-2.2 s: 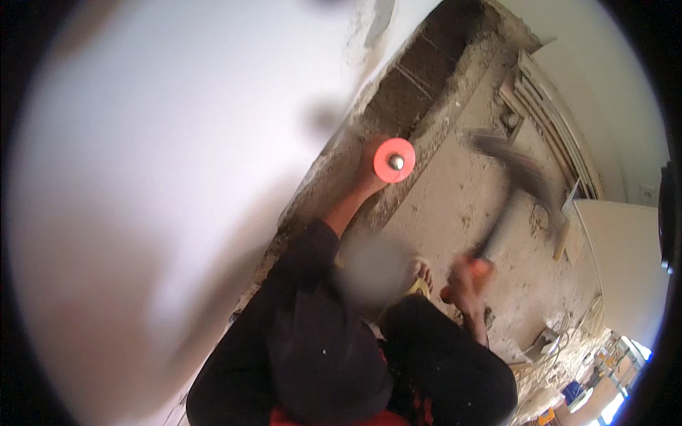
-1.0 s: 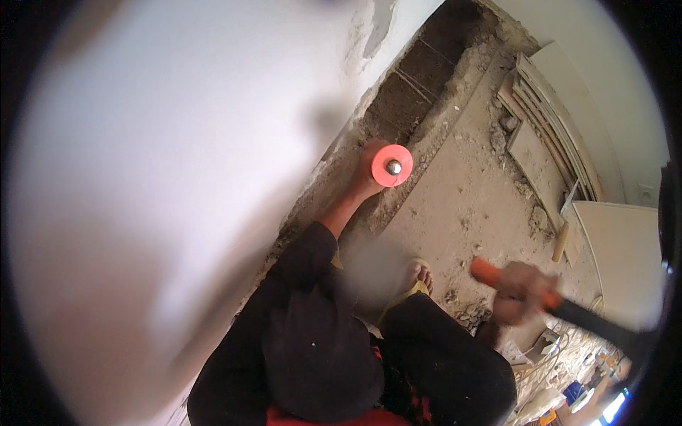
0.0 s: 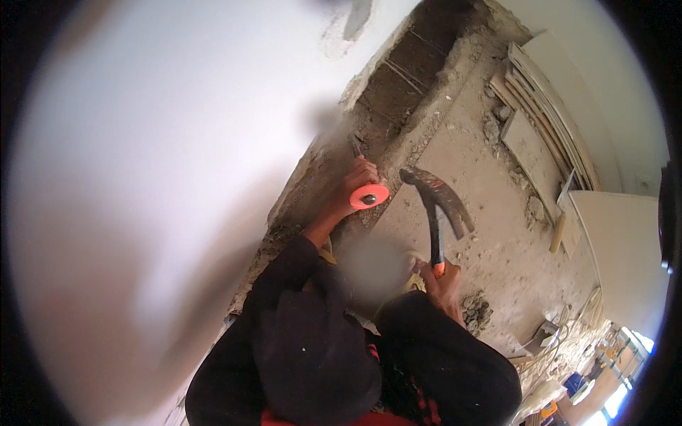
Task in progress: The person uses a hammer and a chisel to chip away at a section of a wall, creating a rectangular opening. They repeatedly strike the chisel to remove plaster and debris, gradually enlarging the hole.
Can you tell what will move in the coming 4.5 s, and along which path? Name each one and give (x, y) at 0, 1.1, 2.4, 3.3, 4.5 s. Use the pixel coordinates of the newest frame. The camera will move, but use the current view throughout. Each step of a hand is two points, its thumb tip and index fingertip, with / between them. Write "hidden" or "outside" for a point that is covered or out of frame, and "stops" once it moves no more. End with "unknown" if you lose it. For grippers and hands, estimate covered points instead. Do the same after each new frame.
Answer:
chisel with orange hand guard: (368, 193) (384, 152) (380, 143) (358, 162) (354, 175)
claw hammer with orange and black handle: (436, 236) (520, 271) (428, 217) (476, 235) (426, 236)
left hand: (380, 194)/(379, 178) (397, 160)/(392, 142) (392, 155)/(390, 134) (366, 172)/(363, 157) (367, 177)/(363, 165)
right hand: (424, 261)/(428, 269) (465, 265)/(467, 269) (404, 250)/(407, 258) (425, 257)/(426, 261) (402, 270)/(407, 273)

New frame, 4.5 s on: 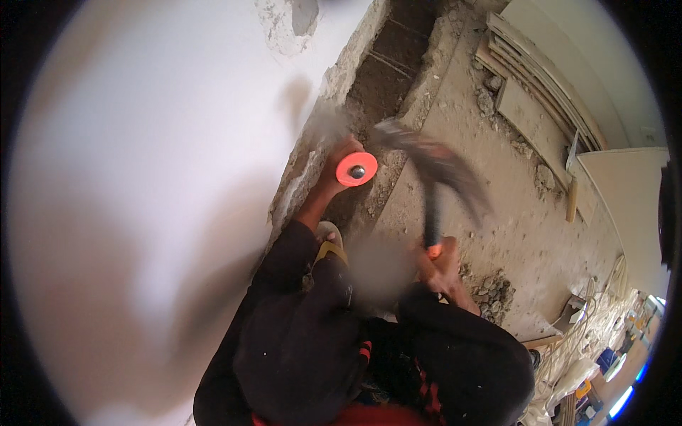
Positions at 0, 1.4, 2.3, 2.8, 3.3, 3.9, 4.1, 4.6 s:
chisel with orange hand guard: (355, 167) (341, 166) (395, 160) (424, 123) (409, 110) (405, 104) (405, 110) (402, 102)
claw hammer with orange and black handle: (432, 216) (363, 212) (512, 227) (487, 215) (472, 206) (504, 208) (569, 220) (501, 173)
left hand: (367, 167)/(362, 156) (356, 179)/(352, 162) (390, 172)/(399, 148) (420, 138)/(429, 117) (408, 121)/(412, 105) (405, 116)/(409, 102) (405, 117)/(409, 105) (403, 111)/(403, 101)
right hand: (411, 253)/(417, 257) (387, 258)/(395, 255) (490, 259)/(491, 250) (477, 244)/(468, 240) (460, 234)/(455, 231) (479, 231)/(476, 227) (530, 224)/(535, 214) (473, 198)/(471, 205)

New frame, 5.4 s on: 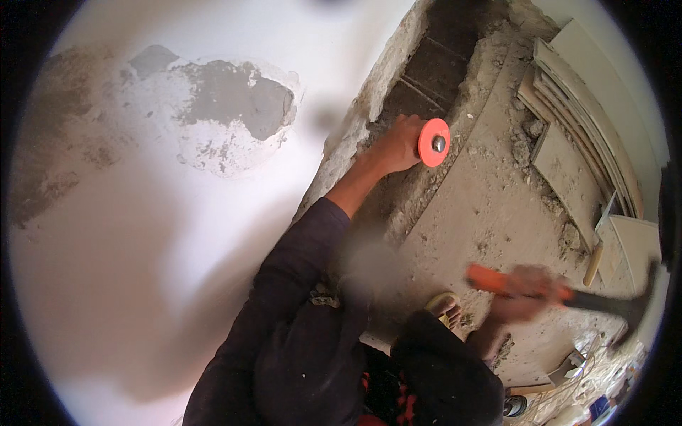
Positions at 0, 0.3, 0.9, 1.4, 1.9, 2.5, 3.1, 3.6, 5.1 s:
chisel with orange hand guard: (429, 142) (417, 138) (394, 112) (376, 94) (425, 167) (436, 138) (445, 127) (436, 112) (434, 118)
claw hammer with orange and black handle: (581, 299) (506, 227) (514, 228) (485, 276) (484, 276) (492, 269) (553, 241) (604, 249) (549, 212)
left hand: (431, 151)/(431, 133) (424, 148)/(422, 135) (395, 117)/(391, 105) (390, 105)/(388, 97) (429, 177)/(435, 153) (440, 145)/(441, 131) (451, 132)/(445, 118) (445, 120)/(441, 105) (442, 128)/(442, 111)
right hand: (542, 273)/(530, 275) (471, 255)/(468, 256) (480, 251)/(479, 256) (461, 297)/(459, 300) (461, 298)/(459, 303) (469, 292)/(468, 295) (520, 251)/(519, 248) (577, 240)/(570, 238) (513, 234)/(511, 236)

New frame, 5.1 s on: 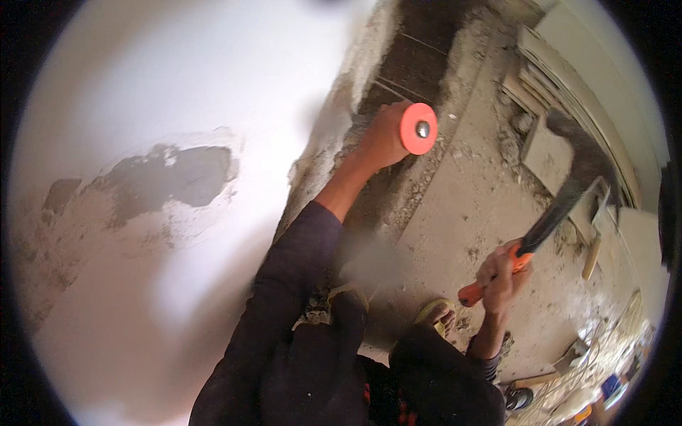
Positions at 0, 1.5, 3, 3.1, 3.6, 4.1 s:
chisel with orange hand guard: (415, 128) (414, 127) (418, 117) (419, 118) (418, 109) (369, 75)
claw hammer with orange and black handle: (541, 229) (569, 285) (515, 243) (516, 243) (506, 242) (509, 252)
left hand: (425, 138)/(424, 119) (425, 136)/(424, 116) (429, 126)/(426, 107) (430, 127)/(426, 108) (430, 120)/(423, 104) (383, 85)/(383, 78)
right hand: (502, 253)/(499, 255) (530, 272)/(524, 274) (479, 271)/(481, 273) (480, 271)/(482, 273) (476, 269)/(475, 276) (476, 279)/(476, 283)

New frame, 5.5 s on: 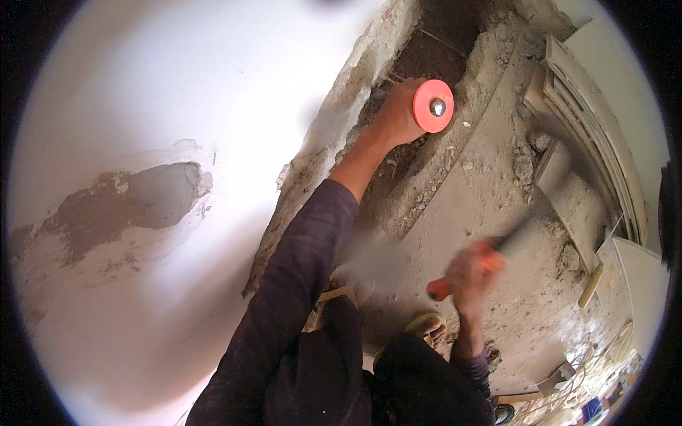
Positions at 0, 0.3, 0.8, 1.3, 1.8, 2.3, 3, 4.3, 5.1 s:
chisel with orange hand guard: (429, 105) (424, 101) (469, 98) (448, 85) (446, 75) (440, 75) (456, 91) (439, 72) (424, 78)
claw hammer with orange and black handle: (511, 232) (536, 227) (531, 285) (617, 307) (636, 267) (628, 251) (601, 246) (481, 156) (536, 186)
left hand: (441, 115)/(438, 97) (433, 103)/(427, 87) (471, 111)/(472, 88) (455, 92)/(449, 76) (455, 86)/(450, 65) (452, 82)/(447, 61) (466, 101)/(462, 80) (453, 83)/(449, 64) (437, 84)/(431, 63)
right hand: (470, 251)/(474, 252) (499, 249)/(499, 251) (498, 304)/(499, 305) (585, 283)/(581, 277) (611, 241)/(593, 249) (592, 221)/(580, 220) (557, 250)/(566, 243) (459, 193)/(459, 202) (496, 223)/(499, 231)

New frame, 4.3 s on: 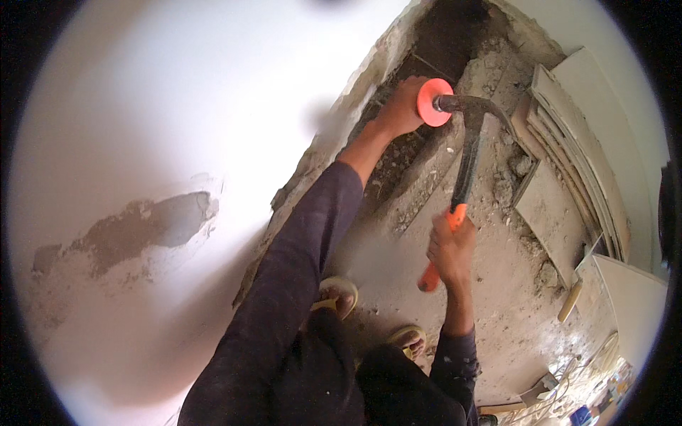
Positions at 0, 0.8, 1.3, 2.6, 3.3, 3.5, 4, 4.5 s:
chisel with orange hand guard: (429, 101) (415, 106) (458, 152) (455, 79) (451, 73) (447, 69) (447, 58) (416, 54)
claw hammer with orange and black handle: (462, 186) (512, 218) (504, 301) (547, 203) (619, 259) (482, 154) (485, 137) (489, 144)
left hand: (442, 113)/(440, 94) (427, 112)/(422, 91) (465, 166)/(470, 141) (463, 86)/(459, 69) (463, 85)/(459, 66) (463, 83)/(459, 65) (466, 67)/(461, 54) (441, 61)/(433, 48)
right hand: (439, 220)/(438, 228) (471, 251)/(474, 258) (469, 321)/(469, 325) (517, 227)/(520, 226) (576, 216)/(562, 223) (464, 183)/(463, 192) (471, 171)/(471, 177) (475, 174)/(477, 183)

